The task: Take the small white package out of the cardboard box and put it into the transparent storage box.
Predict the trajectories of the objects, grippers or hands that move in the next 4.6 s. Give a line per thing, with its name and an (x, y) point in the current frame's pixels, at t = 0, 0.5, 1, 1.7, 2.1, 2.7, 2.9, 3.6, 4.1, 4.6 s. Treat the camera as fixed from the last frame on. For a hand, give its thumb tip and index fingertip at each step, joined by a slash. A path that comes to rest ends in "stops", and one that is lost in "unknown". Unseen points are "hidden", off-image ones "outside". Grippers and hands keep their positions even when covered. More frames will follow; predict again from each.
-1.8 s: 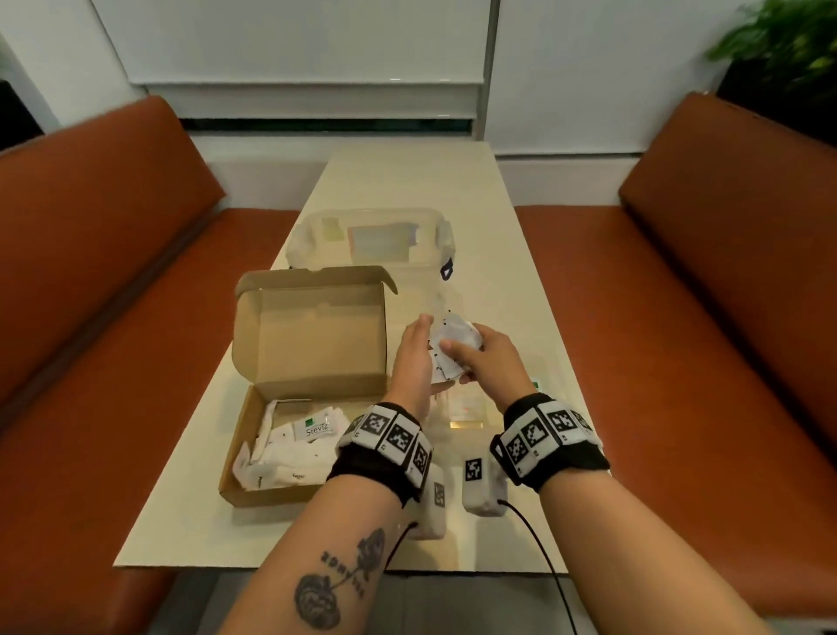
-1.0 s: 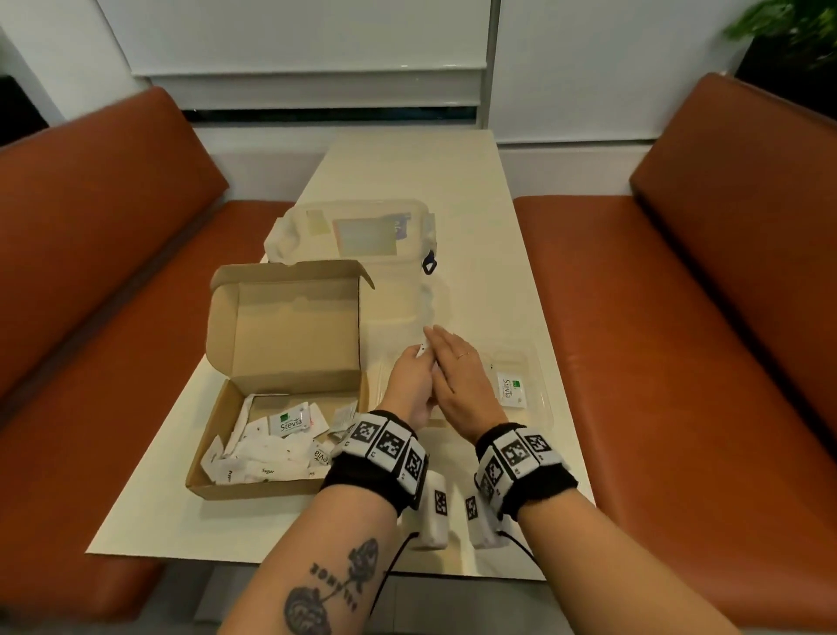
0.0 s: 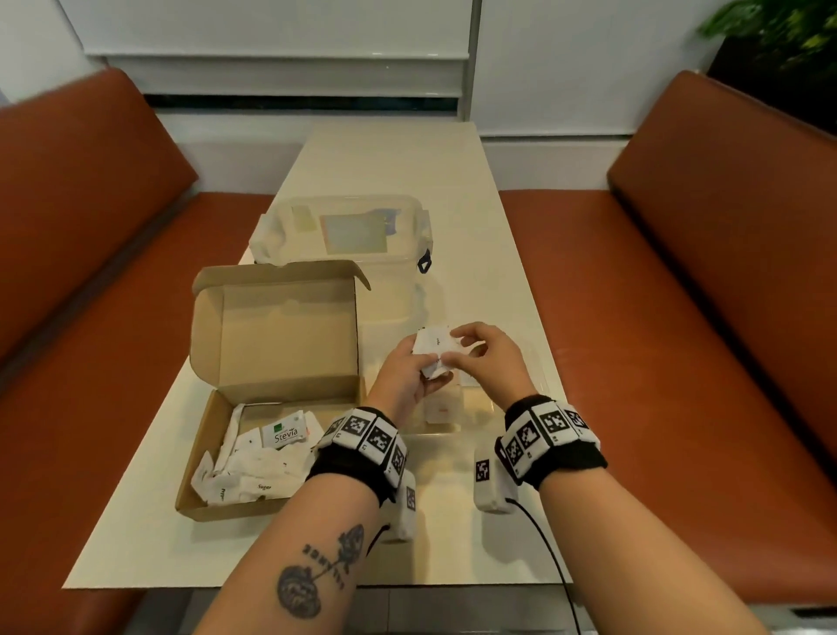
bunch of small white packets: (435, 350) (449, 360) (447, 363) (431, 365) (417, 354) (416, 357) (417, 357) (426, 364) stops
small white packet: hidden hidden hidden (453, 371) (483, 357) (475, 375) (474, 375) hidden hidden hidden
small white packet: hidden hidden hidden hidden hidden hidden hidden hidden (480, 352) (474, 374)
left hand: (435, 357)/(438, 336) (439, 353)/(441, 344) (449, 353)/(450, 349) (433, 367)/(438, 345) (409, 352)/(410, 331) (411, 354)/(413, 335) (411, 354)/(413, 335) (430, 363)/(428, 341) (421, 359)/(420, 337) (422, 360)/(422, 339)
right hand: (444, 354)/(450, 336) (451, 376)/(468, 344) (460, 359)/(472, 360) (448, 382)/(454, 371) (490, 359)/(492, 362) (489, 375)/(485, 374) (489, 380)/(489, 371) (438, 354)/(433, 335) (484, 356)/(483, 335) (477, 377)/(477, 378)

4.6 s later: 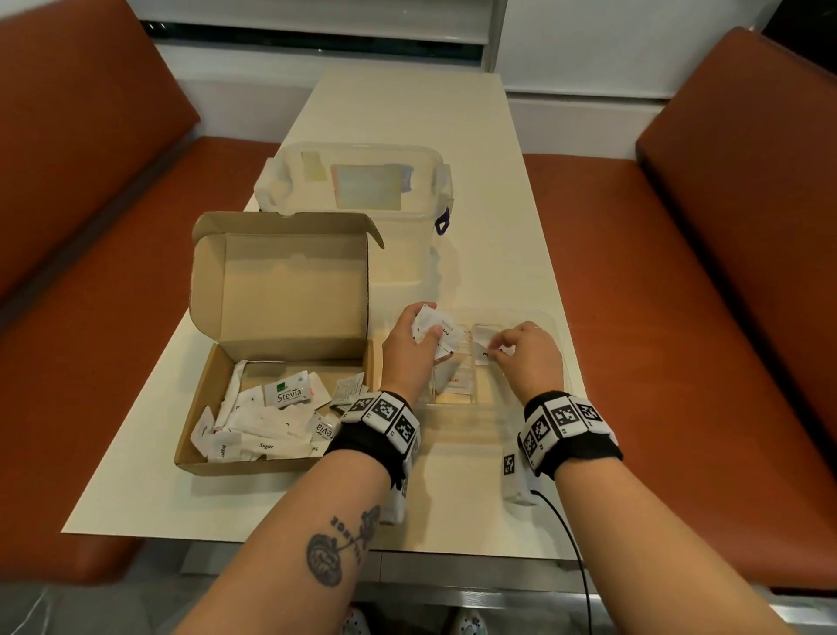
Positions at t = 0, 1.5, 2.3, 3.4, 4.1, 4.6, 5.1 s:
small white packet: hidden (470, 325) (463, 330) (486, 351) (485, 353) (488, 355) (492, 356)
left hand: (436, 327)/(437, 304) (430, 323)/(428, 290) (455, 332)/(462, 338) (440, 322)/(444, 313) (442, 324)/(446, 314) (451, 333)/(463, 308) (460, 341)/(458, 292)
right hand: (491, 347)/(490, 349) (477, 329)/(480, 330) (466, 319)/(459, 297) (500, 342)/(503, 344) (499, 354)/(497, 347) (467, 327)/(467, 321) (480, 324)/(481, 321)

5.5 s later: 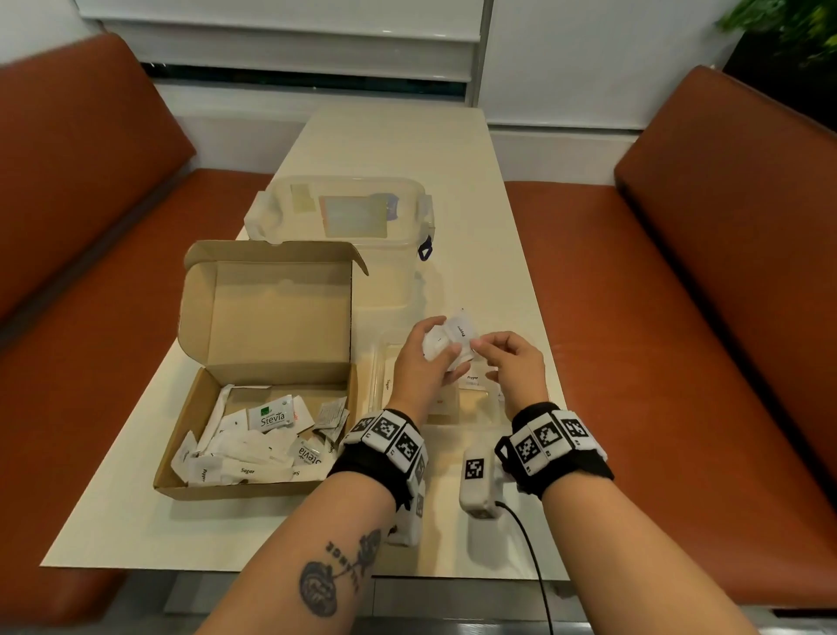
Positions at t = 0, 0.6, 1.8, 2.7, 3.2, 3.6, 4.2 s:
bunch of small white packets: (442, 346) (440, 348) (418, 347) (436, 362) (414, 353) stops
small white packet: (460, 329) (463, 340) (469, 369) (471, 377) hidden hidden hidden
small white packet: hidden hidden hidden (448, 349) (472, 369) (470, 377) (468, 375)
left hand: (455, 345)/(448, 319) (450, 348)/(447, 331) (425, 341)/(420, 322) (440, 336)/(442, 336) (412, 341)/(424, 329) stops
right hand: (473, 342)/(480, 346) (464, 341)/(461, 329) (477, 379)/(481, 367) (456, 342)/(458, 347) (488, 364)/(488, 368) (485, 374)/(484, 368) (483, 378)/(481, 374)

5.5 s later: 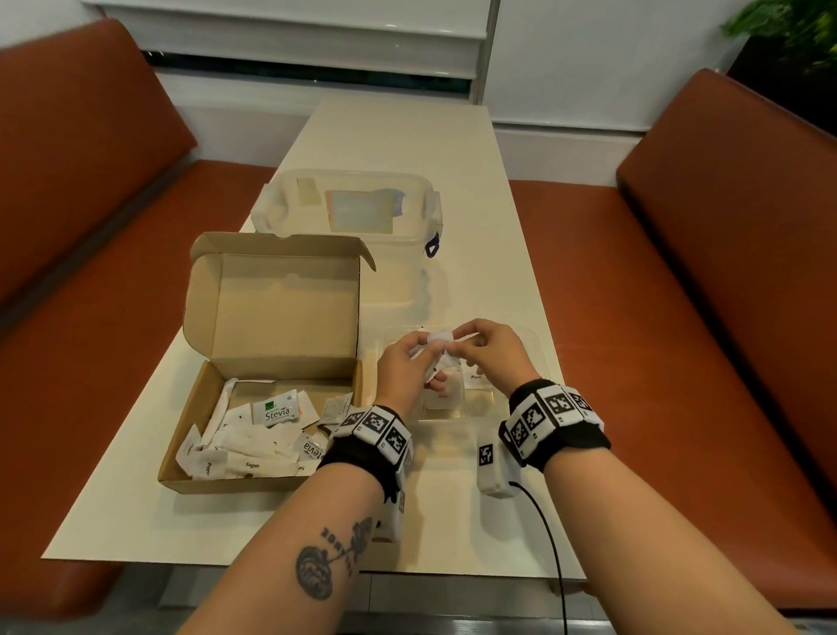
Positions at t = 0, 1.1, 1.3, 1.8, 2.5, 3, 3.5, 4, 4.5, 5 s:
small white packet: (442, 340) (475, 364) (474, 369) (474, 370) (475, 376) (475, 381) hidden hidden hidden hidden
small white packet: hidden hidden hidden hidden hidden (453, 354) (479, 364) (475, 373) (475, 374) (475, 382)
left hand: (441, 338)/(441, 341) (432, 338)/(437, 338) (432, 339)/(436, 338) (434, 340)/(438, 338) (429, 327)/(447, 339) (442, 354)/(445, 343) (425, 344)/(436, 332) (425, 344)/(436, 332) (426, 345)/(437, 334) (453, 359)/(449, 337)
right hand: (445, 343)/(453, 341) (480, 371)/(485, 370) (483, 374)/(486, 373) (481, 382)/(484, 373) (444, 348)/(450, 351) (454, 352)/(462, 347) (484, 363)/(493, 362) (488, 382)/(487, 371) (488, 380)/(485, 377) (460, 349)/(457, 350)

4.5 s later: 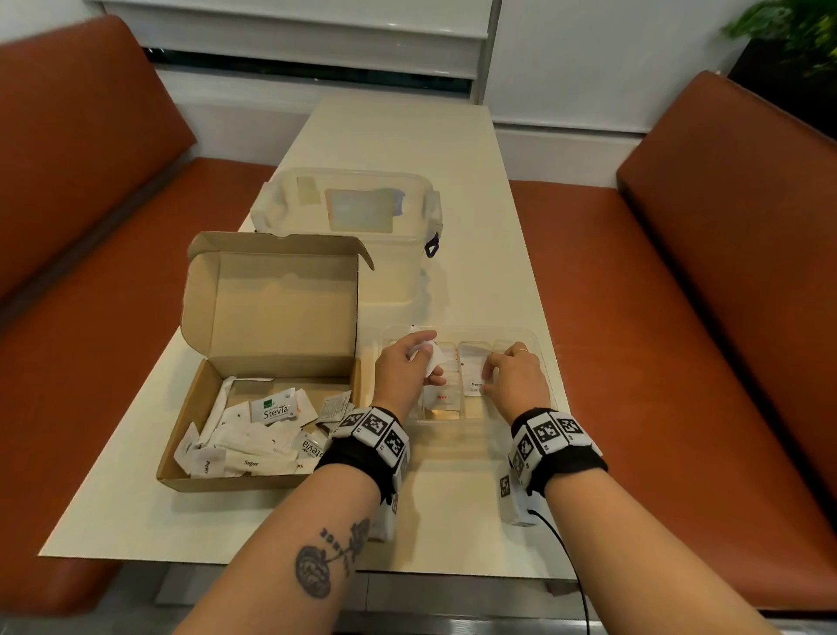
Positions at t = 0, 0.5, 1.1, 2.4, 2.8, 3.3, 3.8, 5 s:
bunch of small white packets: (430, 355) (435, 354) (432, 356) (404, 339) (408, 341) (417, 348) (425, 357) (412, 343)
small white packet: hidden hidden (457, 354) (441, 385) (435, 389) (439, 396) (439, 396) hidden
small white packet: hidden hidden hidden hidden hidden hidden (447, 346) (440, 392)
left hand: (425, 346)/(436, 334) (452, 360)/(448, 337) (438, 352)/(445, 332) (395, 335)/(409, 312) (400, 335)/(414, 313) (430, 344)/(431, 322) (433, 349)/(438, 337) (401, 337)/(413, 318)
right hand: (487, 381)/(484, 377) (459, 349)/(456, 350) (463, 355)/(469, 351) (451, 391)/(454, 391) (441, 396)/(447, 388) (444, 344)/(439, 349) (466, 346)/(466, 350) (440, 400)/(448, 385)

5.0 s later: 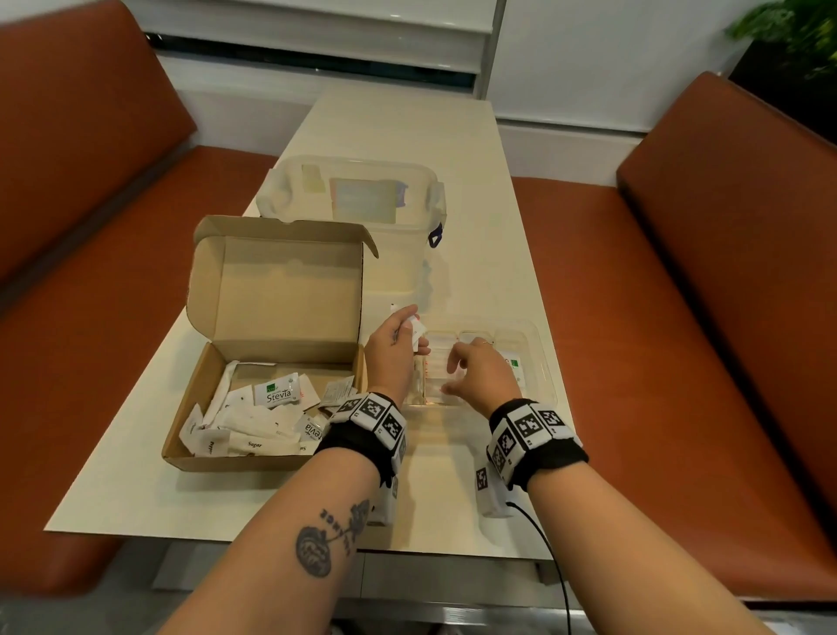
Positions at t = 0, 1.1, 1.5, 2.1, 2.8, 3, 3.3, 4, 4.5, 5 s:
bunch of small white packets: (415, 330) (427, 338) (432, 343) (427, 337) (428, 337) (428, 338) (431, 338) (436, 338) (423, 334) (410, 326)
small white packet: hidden hidden (453, 336) (474, 363) (473, 362) (473, 362) (475, 364) (476, 373) (476, 373) hidden
small white packet: hidden hidden hidden hidden hidden hidden hidden (463, 339) (450, 347) (440, 380)
left hand: (404, 324)/(416, 306) (433, 341)/(443, 314) (433, 340)/(450, 324) (421, 332)/(434, 314) (422, 334)/(437, 314) (422, 334)/(437, 315) (432, 339)/(429, 296) (435, 332)/(445, 301) (428, 329)/(433, 306) (412, 320)/(416, 296)
right hand: (441, 387)/(449, 372) (443, 337)/(454, 336) (455, 338)/(460, 331) (478, 376)/(484, 373) (486, 369)/(488, 366) (485, 369)/(488, 367) (482, 348)/(484, 348) (479, 329)/(482, 331) (460, 345)/(460, 341) (444, 386)/(444, 381)

